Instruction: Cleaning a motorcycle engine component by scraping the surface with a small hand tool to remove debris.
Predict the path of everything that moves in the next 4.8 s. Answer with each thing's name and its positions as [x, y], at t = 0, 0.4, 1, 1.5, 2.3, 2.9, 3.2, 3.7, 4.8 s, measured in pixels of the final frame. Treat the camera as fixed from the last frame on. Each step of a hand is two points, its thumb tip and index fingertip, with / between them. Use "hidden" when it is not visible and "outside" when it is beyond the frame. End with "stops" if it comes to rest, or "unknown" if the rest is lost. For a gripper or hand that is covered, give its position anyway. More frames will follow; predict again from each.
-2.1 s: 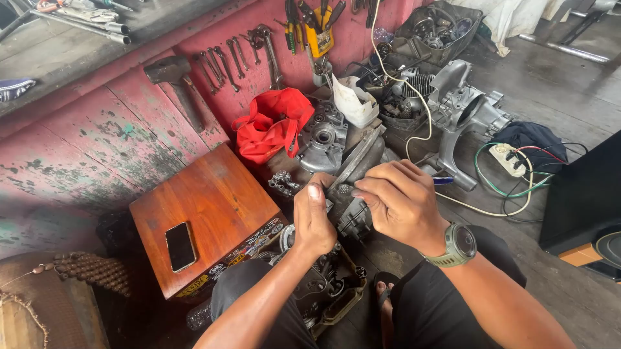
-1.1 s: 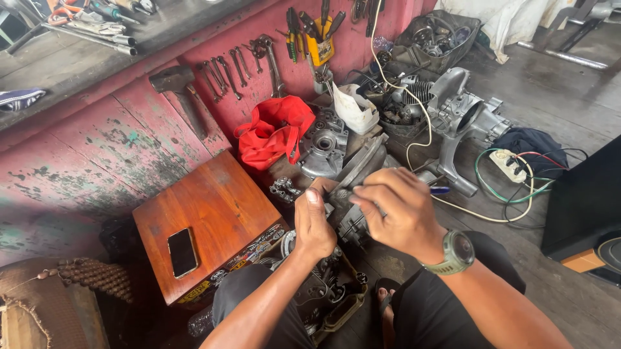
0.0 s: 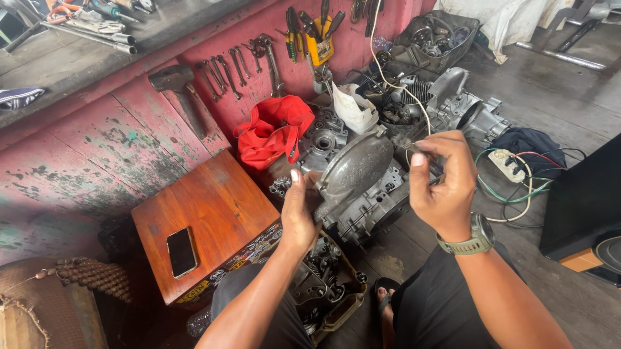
round grey metal engine cover with spout: [354, 170] [357, 170] [360, 177] [360, 178] [364, 178] [361, 179] [360, 176] [354, 174] [357, 168]
blue-handled scraping tool: [439, 161] [443, 159] [439, 165] [436, 163] [485, 153] [464, 155] [461, 147] [432, 157] [426, 170]
left hand: [294, 164]/[338, 182] [302, 163]/[341, 184] [328, 184]/[334, 200] [331, 186]/[333, 202] [334, 189]/[336, 205] [323, 184]/[327, 200] [315, 176]/[332, 185] [293, 174]/[326, 170] [299, 167]/[329, 169]
right hand: [422, 150]/[421, 147] [426, 146]/[425, 142] [404, 159]/[398, 161] [400, 165]/[389, 163] [450, 137]/[443, 135] [430, 144]/[421, 143] [448, 134]/[442, 132] [431, 142]/[425, 139] [426, 142]/[415, 145]

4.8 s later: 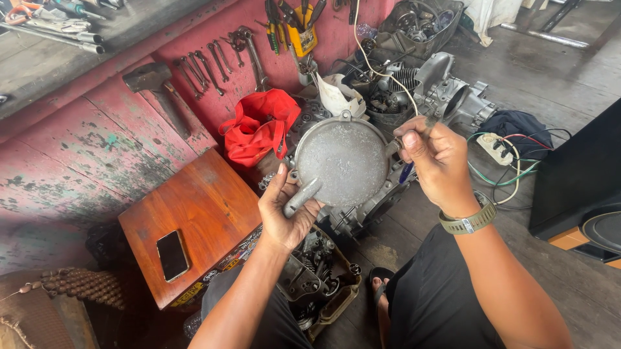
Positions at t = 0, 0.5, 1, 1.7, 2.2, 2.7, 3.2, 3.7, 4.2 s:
round grey metal engine cover with spout: [342, 162] [358, 168] [362, 168] [319, 166] [316, 164] [312, 180] [302, 180] [281, 176] [287, 178]
blue-handled scraping tool: [410, 160] [419, 156] [421, 153] [377, 179] [376, 179] [373, 186] [368, 184] [354, 207] [362, 180]
left hand: [281, 164]/[312, 165] [302, 166]/[332, 178] [315, 170]/[333, 182] [313, 182]/[341, 179] [297, 176]/[330, 157] [281, 193]/[306, 157] [261, 178]/[298, 160] [231, 184]/[266, 149] [247, 169]/[290, 152]
right hand: [410, 131]/[398, 134] [422, 126]/[410, 134] [423, 121]/[409, 130] [381, 143]/[375, 160] [382, 144]/[378, 162] [381, 148]/[378, 163] [363, 154]/[359, 170] [343, 177]/[342, 190] [354, 179]/[336, 162]

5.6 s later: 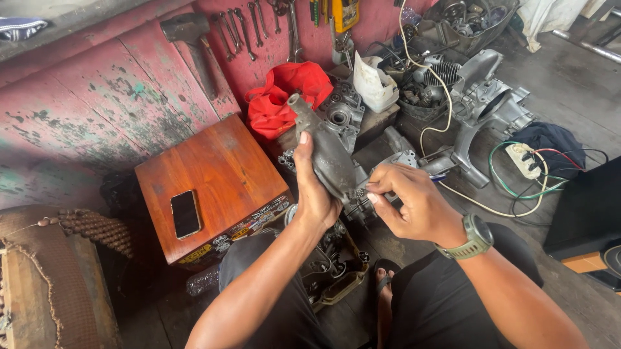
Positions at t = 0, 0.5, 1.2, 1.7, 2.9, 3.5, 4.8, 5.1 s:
round grey metal engine cover with spout: [331, 158] [335, 160] [335, 159] [332, 158] [330, 155] [325, 154] [316, 158] [319, 158]
blue-handled scraping tool: [408, 182] [411, 183] [414, 179] [413, 184] [402, 181] [404, 182] [416, 163] [429, 155]
left hand: [303, 131]/[330, 133] [307, 136]/[335, 139] [308, 134]/[333, 135] [307, 135]/[334, 134] [308, 138]/[327, 131] [300, 135]/[324, 128] [259, 139]/[315, 129] [259, 134]/[331, 123]
right hand: [371, 190]/[376, 194] [364, 193]/[370, 199] [373, 190]/[380, 198] [371, 202]/[379, 208] [362, 191]/[367, 198] [360, 194]/[365, 203] [386, 180]/[384, 181] [388, 182]/[384, 185]

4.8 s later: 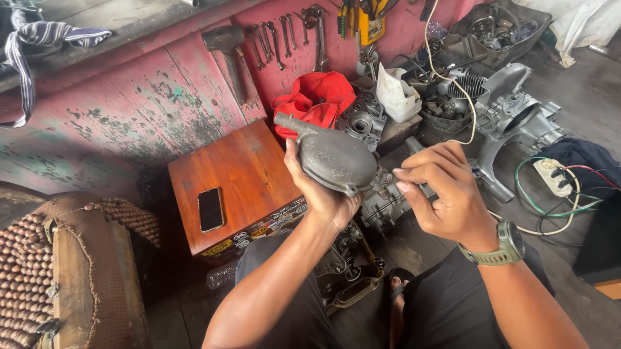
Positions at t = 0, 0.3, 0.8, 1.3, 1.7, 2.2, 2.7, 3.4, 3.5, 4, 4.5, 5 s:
round grey metal engine cover with spout: [337, 159] [339, 157] [341, 159] [347, 156] [351, 152] [354, 150] [354, 148] [345, 145] [343, 147] stops
blue-handled scraping tool: [432, 165] [445, 157] [427, 166] [427, 170] [424, 165] [425, 161] [433, 159] [439, 163] [440, 162] [446, 163] [444, 159] [456, 156]
left hand: [285, 138]/[337, 132] [286, 132]/[352, 127] [286, 140]/[342, 124] [301, 141]/[346, 125] [315, 139]/[354, 126] [323, 140]/[358, 126] [304, 129]/[356, 111] [293, 134]/[366, 115] [295, 135]/[360, 116] [291, 140]/[354, 120] stops
right hand: [402, 180]/[400, 181] [403, 181]/[400, 185] [375, 199]/[377, 204] [371, 202]/[380, 210] [375, 195]/[383, 204] [373, 182]/[377, 193] [400, 163]/[400, 158] [395, 182]/[396, 186] [388, 182]/[396, 192] [389, 176]/[403, 188] [392, 178]/[396, 187] [397, 174]/[403, 182]

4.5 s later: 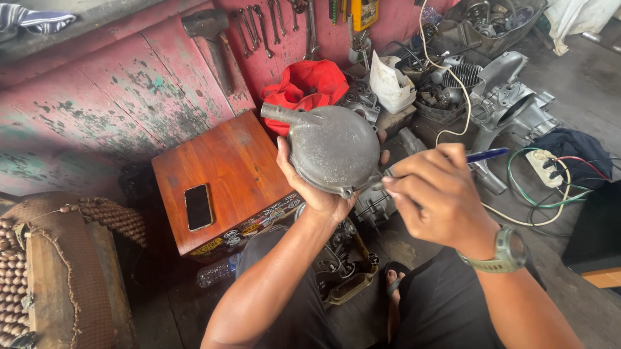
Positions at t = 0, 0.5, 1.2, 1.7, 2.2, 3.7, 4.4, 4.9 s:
round grey metal engine cover with spout: [334, 147] [334, 147] [345, 149] [361, 153] [407, 166] [396, 165] stops
blue-handled scraping tool: [448, 163] [462, 160] [463, 159] [455, 163] [466, 164] [465, 159] [460, 161] [472, 156]
left hand: [279, 139]/[350, 117] [279, 139]/[350, 114] [302, 145]/[338, 120] [335, 147]/[365, 116] [418, 210]/[385, 116] [412, 209]/[372, 110] [414, 209]/[368, 108] [415, 205]/[366, 106]
right hand: [391, 183]/[395, 192] [398, 180]/[403, 186] [403, 174]/[406, 176] [409, 175]/[406, 174] [424, 160]/[426, 165] [419, 164]/[422, 172] [419, 165]/[426, 170] [432, 161]/[437, 170]

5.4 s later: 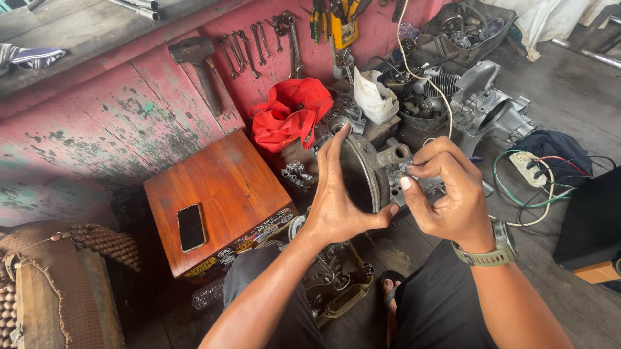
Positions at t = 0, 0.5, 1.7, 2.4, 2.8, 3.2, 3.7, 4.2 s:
round grey metal engine cover with spout: [372, 174] [370, 174] [386, 191] [384, 192] [382, 192] [382, 193] [381, 196] [377, 199]
blue-handled scraping tool: [444, 164] [437, 168] [431, 165] [431, 167] [454, 158] [451, 158] [433, 170] [445, 165]
left hand: [397, 213]/[344, 122] [392, 208]/[338, 122] [385, 235]/[379, 143] [385, 236]/[380, 147] [380, 235]/[380, 145] [381, 237]/[382, 148] [379, 239]/[381, 151] [374, 242]/[384, 152]
right hand: [411, 170]/[415, 179] [405, 172]/[408, 179] [409, 184]/[405, 185] [408, 188]/[411, 190] [422, 177]/[420, 176] [424, 180]/[421, 179] [409, 195]/[406, 192] [417, 185]/[412, 184]

